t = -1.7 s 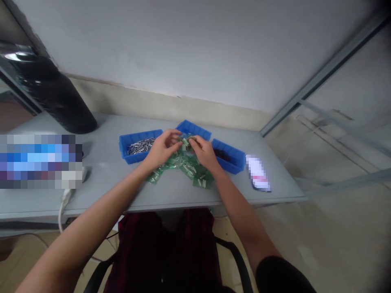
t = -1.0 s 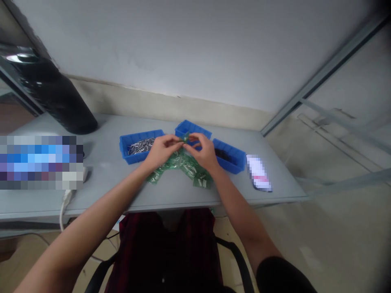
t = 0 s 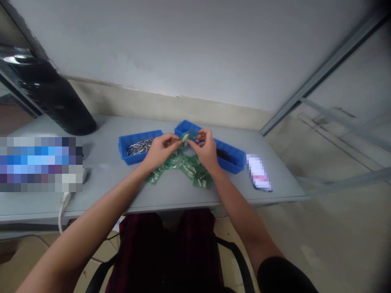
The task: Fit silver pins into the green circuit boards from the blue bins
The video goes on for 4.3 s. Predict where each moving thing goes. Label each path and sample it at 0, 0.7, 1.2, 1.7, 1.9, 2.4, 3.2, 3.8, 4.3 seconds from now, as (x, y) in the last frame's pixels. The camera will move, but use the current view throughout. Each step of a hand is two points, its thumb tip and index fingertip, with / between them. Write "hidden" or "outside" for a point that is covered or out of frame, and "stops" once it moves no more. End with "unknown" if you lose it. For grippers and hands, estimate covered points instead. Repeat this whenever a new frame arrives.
left hand: (182, 143)/(180, 144) (183, 144)/(182, 142) (182, 141)/(177, 147) (184, 145)/(184, 145) (182, 142)/(180, 134) (183, 143)/(179, 144) (181, 143)/(179, 137) (182, 143)/(180, 141) (181, 141)/(179, 134)
right hand: (187, 141)/(195, 133) (184, 146)/(181, 141) (186, 142)/(191, 134) (181, 148)/(180, 136) (186, 145)/(184, 138) (189, 140)/(192, 140) (188, 144)/(185, 141) (183, 148)/(184, 139) (187, 145)/(186, 140)

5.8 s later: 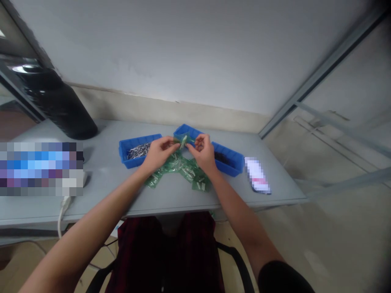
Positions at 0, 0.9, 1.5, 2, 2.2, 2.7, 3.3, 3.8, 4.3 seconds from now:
green circuit board bunch: (184, 141) (184, 144) (184, 140) (186, 144) (186, 144) (185, 141) (194, 139) (193, 140) (181, 144)
left hand: (180, 145)/(179, 146) (182, 148)/(179, 147) (183, 148)/(183, 144) (181, 146)/(179, 139) (182, 147)/(179, 143) (181, 145)/(174, 148) (181, 153)/(183, 152) (177, 158)/(177, 162) (174, 139)/(175, 139)
right hand: (186, 145)/(193, 140) (186, 148)/(185, 144) (182, 150)/(184, 141) (188, 148)/(186, 149) (190, 147)/(187, 147) (188, 144)/(188, 139) (197, 140)/(197, 140) (190, 143)/(187, 144) (185, 147)/(184, 146)

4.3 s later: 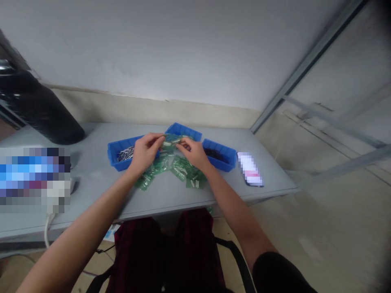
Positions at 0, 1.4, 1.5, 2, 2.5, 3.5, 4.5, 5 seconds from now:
green circuit board bunch: (172, 143) (172, 136) (172, 138) (179, 137) (175, 141) (173, 143) (175, 141) (188, 132)
left hand: (164, 138)/(166, 138) (168, 143)/(167, 132) (169, 143)/(167, 131) (174, 148)/(179, 145) (171, 144)/(170, 142) (169, 144)/(170, 142) (175, 148)/(177, 145) (169, 152)/(171, 151)
right hand: (176, 146)/(176, 145) (180, 143)/(178, 142) (179, 143)/(178, 142) (175, 145)/(174, 138) (176, 144)/(174, 143) (181, 149)/(176, 149) (173, 150)/(172, 139) (188, 136)/(197, 135)

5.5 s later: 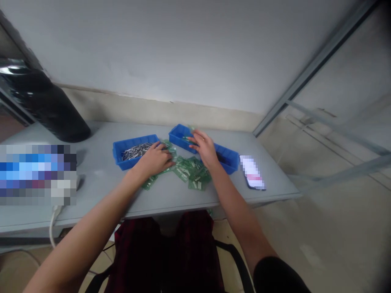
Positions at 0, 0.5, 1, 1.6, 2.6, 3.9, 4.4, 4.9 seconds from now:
green circuit board bunch: (191, 135) (191, 138) (191, 139) (187, 140) (176, 142) (177, 140) (181, 142) (180, 141)
left hand: (174, 162)/(169, 160) (174, 161)/(170, 162) (171, 158)/(173, 156) (170, 153)/(171, 155) (172, 142)/(172, 145) (175, 145)/(173, 145) (175, 145)/(176, 143) (175, 145)/(173, 145)
right hand: (194, 134)/(193, 131) (188, 137)/(187, 134) (199, 140)/(198, 136) (185, 144)/(183, 142) (181, 144)/(180, 146) (178, 146)/(180, 140) (179, 147)/(177, 145) (179, 146)/(187, 141)

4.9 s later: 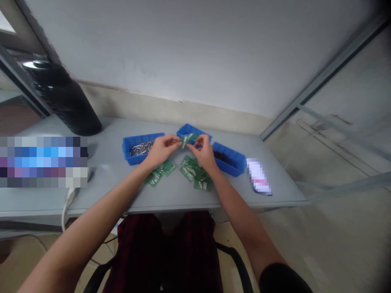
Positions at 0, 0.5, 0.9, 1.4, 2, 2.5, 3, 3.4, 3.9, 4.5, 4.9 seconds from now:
left hand: (183, 144)/(181, 144) (186, 147)/(186, 148) (182, 143)/(181, 139) (184, 146)/(181, 148) (185, 147)/(187, 148) (185, 145)/(182, 146) (185, 147)/(185, 147) (183, 144)/(183, 136) (183, 143)/(181, 143) stops
right hand: (187, 145)/(195, 140) (181, 151)/(182, 143) (190, 144)/(190, 139) (185, 147)/(193, 142) (182, 151)/(184, 141) (189, 145)/(190, 141) (182, 152)/(183, 141) (188, 144)/(188, 144) (187, 145)/(189, 147) (192, 143)/(188, 141) (195, 144)/(190, 143)

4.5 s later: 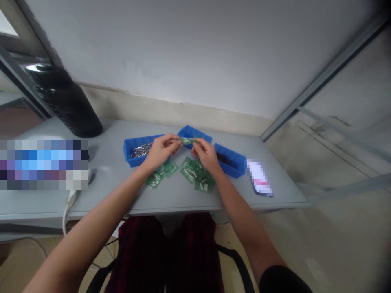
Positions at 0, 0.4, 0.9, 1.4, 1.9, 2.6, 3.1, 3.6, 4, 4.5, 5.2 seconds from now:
green circuit board bunch: (188, 142) (187, 143) (198, 134) (198, 138) (197, 140) (189, 139) stops
left hand: (183, 142)/(182, 141) (183, 144)/(183, 143) (182, 147)/(184, 146) (191, 171)/(191, 164) (189, 166)/(190, 165) (183, 143)/(181, 142) (180, 141)/(180, 142) (183, 143)/(181, 144) (183, 146)/(181, 146) (185, 145)/(187, 141) (183, 144)/(183, 145)
right hand: (194, 144)/(190, 142) (197, 145)/(191, 144) (203, 138)/(201, 132) (204, 136)/(203, 130) (198, 141)/(195, 140) (194, 141)/(197, 136) (189, 147)/(188, 150) (191, 144)/(190, 149) (188, 147)/(191, 148) (190, 147)/(189, 144) (192, 144)/(198, 142)

